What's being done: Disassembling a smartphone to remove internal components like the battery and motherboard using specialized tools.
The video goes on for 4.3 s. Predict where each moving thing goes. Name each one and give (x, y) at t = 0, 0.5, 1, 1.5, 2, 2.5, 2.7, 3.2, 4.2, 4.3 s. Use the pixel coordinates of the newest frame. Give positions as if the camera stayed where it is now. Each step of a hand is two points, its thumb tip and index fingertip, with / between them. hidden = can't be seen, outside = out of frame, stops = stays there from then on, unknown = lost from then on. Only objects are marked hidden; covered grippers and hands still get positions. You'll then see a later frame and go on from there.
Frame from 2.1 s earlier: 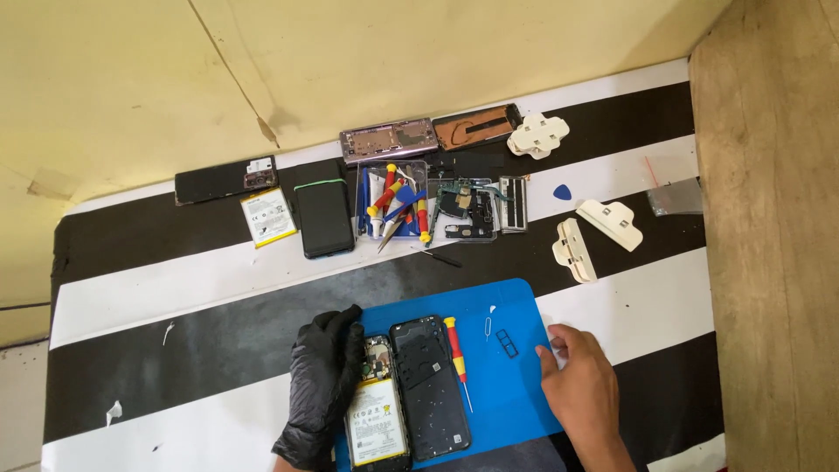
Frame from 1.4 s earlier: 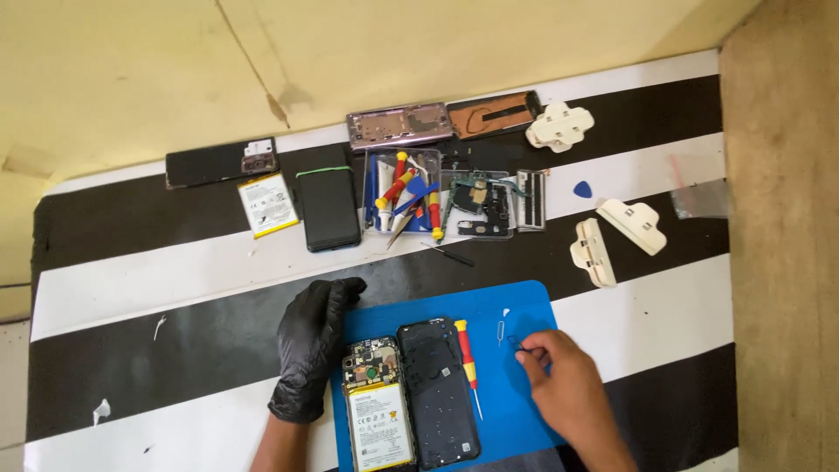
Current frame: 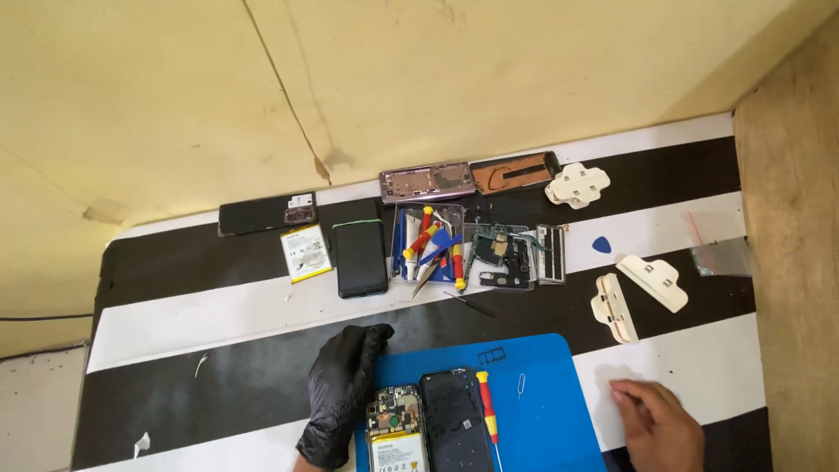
right hand: (615, 396)/(611, 384) (622, 413)/(622, 400) (624, 416)/(624, 406) (622, 413)/(622, 406) (585, 433)/(577, 416) (537, 410)/(543, 416) (541, 403)/(542, 406) (532, 417)/(535, 400) (490, 323)/(496, 321) (464, 303)/(467, 295)

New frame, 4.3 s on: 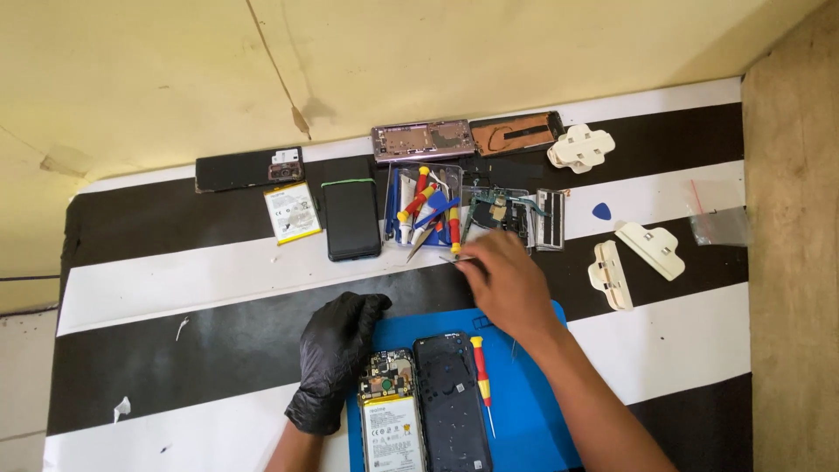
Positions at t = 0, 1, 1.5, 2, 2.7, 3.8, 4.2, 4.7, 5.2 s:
metal tweezers: (421, 241) (525, 292) (586, 322) (526, 316) (527, 310) (507, 255) (502, 253) (509, 277) hidden
clear tray of repair tools: (425, 206) (425, 206) (425, 206) (425, 206) (425, 206) (421, 205) (420, 216) (421, 247) (419, 261)
clear tray of circuit boards and parts: (498, 215) (498, 215) (498, 215) (498, 215) (498, 215) (496, 219) (494, 222) (499, 244) (499, 256)
black phone with green rubber band: (351, 219) (351, 219) (351, 219) (351, 219) (351, 219) (351, 219) (351, 219) (351, 219) (353, 177)
left hand: (375, 309)/(384, 302) (375, 307)/(384, 302) (375, 308)/(385, 301) (374, 307)/(384, 302) (375, 308)/(384, 303) (404, 249)/(404, 238) (405, 262)/(405, 255) (417, 298)/(411, 293) (376, 189)/(333, 158)
right hand: (459, 265)/(463, 257) (522, 382)/(517, 364) (569, 325)/(566, 319) (524, 315)/(524, 315) (521, 313)/(521, 309) (501, 257)/(502, 247) (507, 254)/(505, 255) (512, 279)/(504, 280) (446, 176)/(447, 158)

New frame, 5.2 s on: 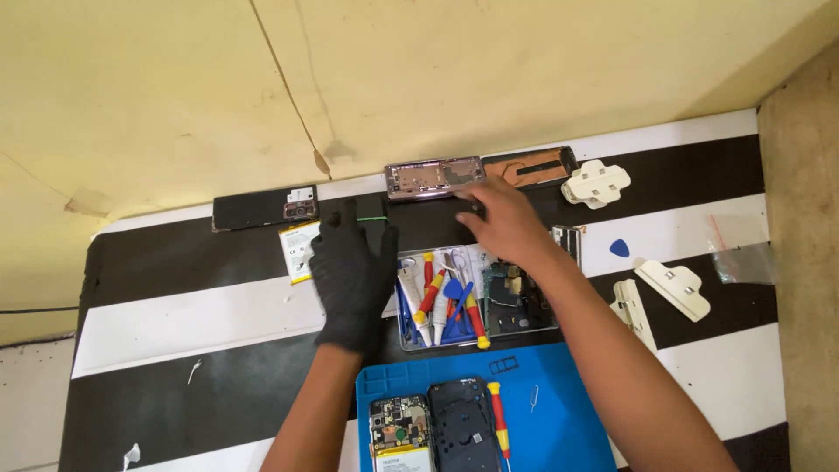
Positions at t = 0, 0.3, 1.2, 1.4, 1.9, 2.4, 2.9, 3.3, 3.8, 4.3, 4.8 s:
metal tweezers: hidden hidden hidden hidden hidden hidden hidden (551, 207) (596, 340) (595, 329) (593, 330)
black phone with green rubber band: (367, 216) (360, 220) (363, 270) (364, 276) (358, 296) stops
pink phone frame: (434, 178) (428, 180) (434, 237) stops
copper-backed display panel: (530, 168) (530, 168) (530, 168) (530, 168) (519, 168) (513, 191) (517, 194) (525, 197) stops
black phone panel with camera housing: (265, 207) (265, 207) (265, 207) (265, 207) (262, 207) (276, 216) (271, 219) (273, 214) (271, 214) (281, 215) (276, 221)
left hand: (390, 231)/(349, 200) (388, 245)/(345, 212) (384, 286)/(344, 246) (386, 288)/(346, 247) (297, 224)/(294, 183) (293, 228)/(295, 206) (271, 241)/(289, 204) (261, 234)/(267, 202) (264, 252)/(250, 212) (262, 245)/(249, 242) (262, 255)/(248, 215)
right hand: (460, 216)/(462, 198) (435, 202)/(431, 168) (444, 242)/(438, 215) (452, 238)/(439, 215) (527, 186)/(514, 155) (520, 199)/(508, 174) (507, 203)/(512, 179) (541, 219)/(524, 218) (591, 341)/(561, 338) (584, 338)/(558, 333) (581, 338)/(554, 333)

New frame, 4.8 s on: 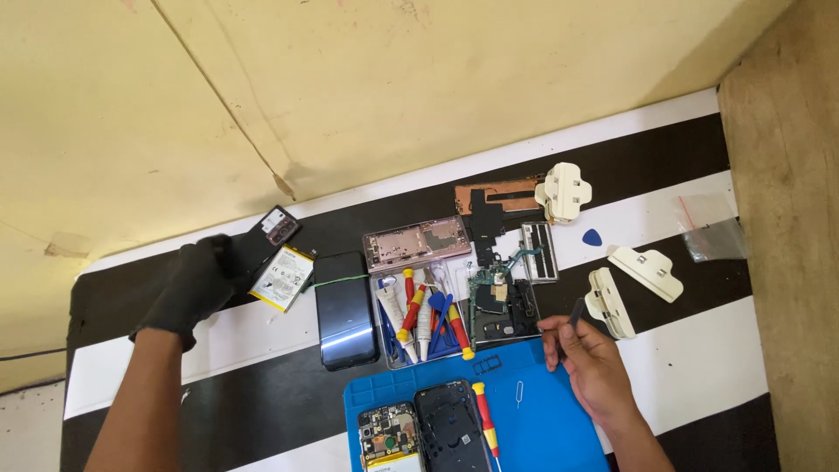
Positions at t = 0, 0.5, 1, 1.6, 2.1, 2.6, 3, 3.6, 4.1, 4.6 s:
metal tweezers: (574, 319) (571, 317) (571, 317) (584, 331) (562, 356) (542, 386) (565, 401) (598, 421) (630, 423) hidden
black phone panel with camera housing: (257, 244) (254, 228) (399, 206) (393, 216) stops
blue silicone work mat: (465, 421) (465, 421) (465, 421) (465, 421) (465, 421) (465, 421) (472, 452) (476, 447) (498, 440) (500, 445)
left hand: (247, 280)/(229, 241) (228, 261)/(220, 238) (374, 195)/(380, 190) (310, 352)/(321, 339) (325, 369)/(335, 355) (331, 395)/(351, 376) (341, 451)/(327, 417) (359, 461)/(322, 429) outside/(366, 437) (380, 413)/(381, 396)
right hand: (563, 328)/(538, 326) (561, 326)/(536, 325) (560, 326)/(536, 324) (576, 339)/(554, 337) (547, 361)/(539, 365) (532, 402)/(526, 375) (577, 433)/(599, 412) (589, 425)/(596, 419) (612, 425)/(626, 419) (527, 439)/(541, 425)

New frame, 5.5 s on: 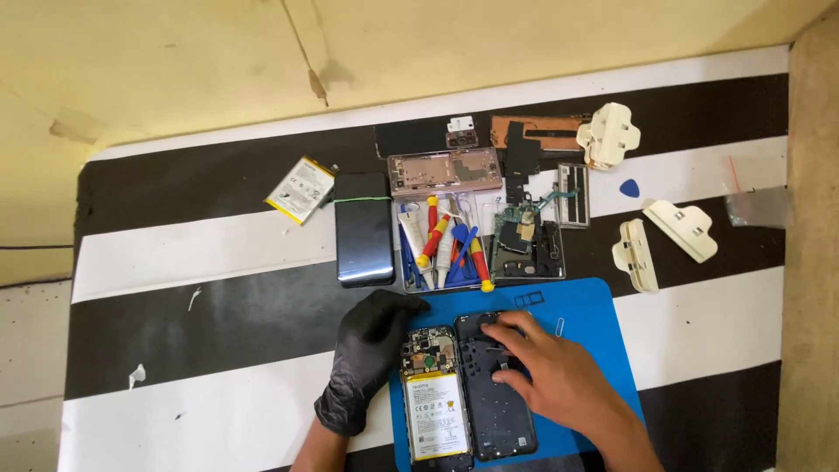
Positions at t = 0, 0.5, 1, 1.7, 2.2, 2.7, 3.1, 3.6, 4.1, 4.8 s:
small black motherboard cover: (485, 344) (488, 346) (493, 354) (483, 355) (551, 322) (569, 318) (579, 312) (553, 309) (556, 326) (551, 322)
left hand: (404, 311)/(421, 306) (414, 313)/(426, 301) (475, 367)/(478, 345) (457, 366)/(455, 383) (397, 320)/(412, 337) (400, 319)/(416, 327) stops
right hand: (495, 376)/(485, 328) (508, 366)/(503, 343) (508, 357)/(508, 334) (499, 366)/(503, 341) (575, 329)/(573, 302) (593, 317)/(590, 301) (607, 312)/(608, 296) (582, 309)/(576, 296) (581, 316)/(572, 300) (516, 377)/(536, 380)

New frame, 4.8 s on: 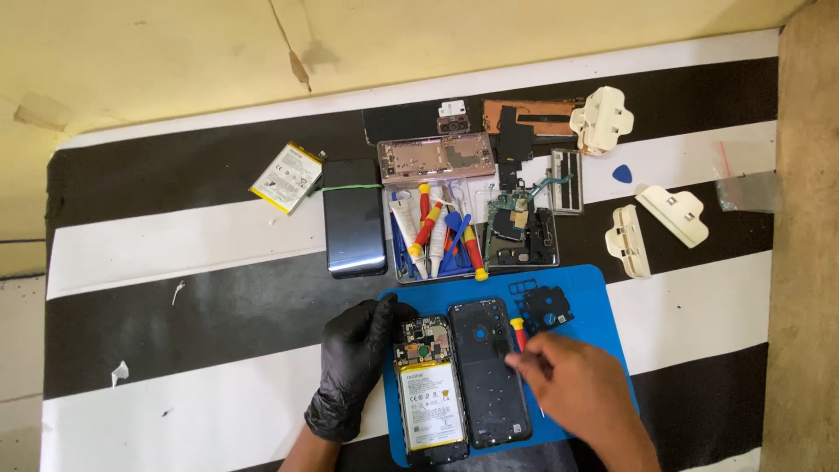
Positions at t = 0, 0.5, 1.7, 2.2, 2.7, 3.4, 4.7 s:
metal tweezers: hidden (511, 380) (499, 347) (588, 368) (500, 367) (524, 378) (531, 329)
black phone back cover: (490, 372) (490, 372) (474, 365) (464, 360) (463, 368) (457, 364) (342, 380)
left hand: (392, 306)/(409, 311) (394, 305)/(413, 311) (446, 340)/(434, 374) (432, 337)/(432, 362) (432, 340)/(426, 368) (427, 338)/(432, 354) (315, 372)/(308, 361)
right hand: (510, 362)/(530, 365) (515, 375)/(524, 361) (502, 361)/(510, 357) (571, 376)/(551, 363) (506, 376)/(509, 358) (524, 384)/(526, 373) (535, 327)/(535, 314)

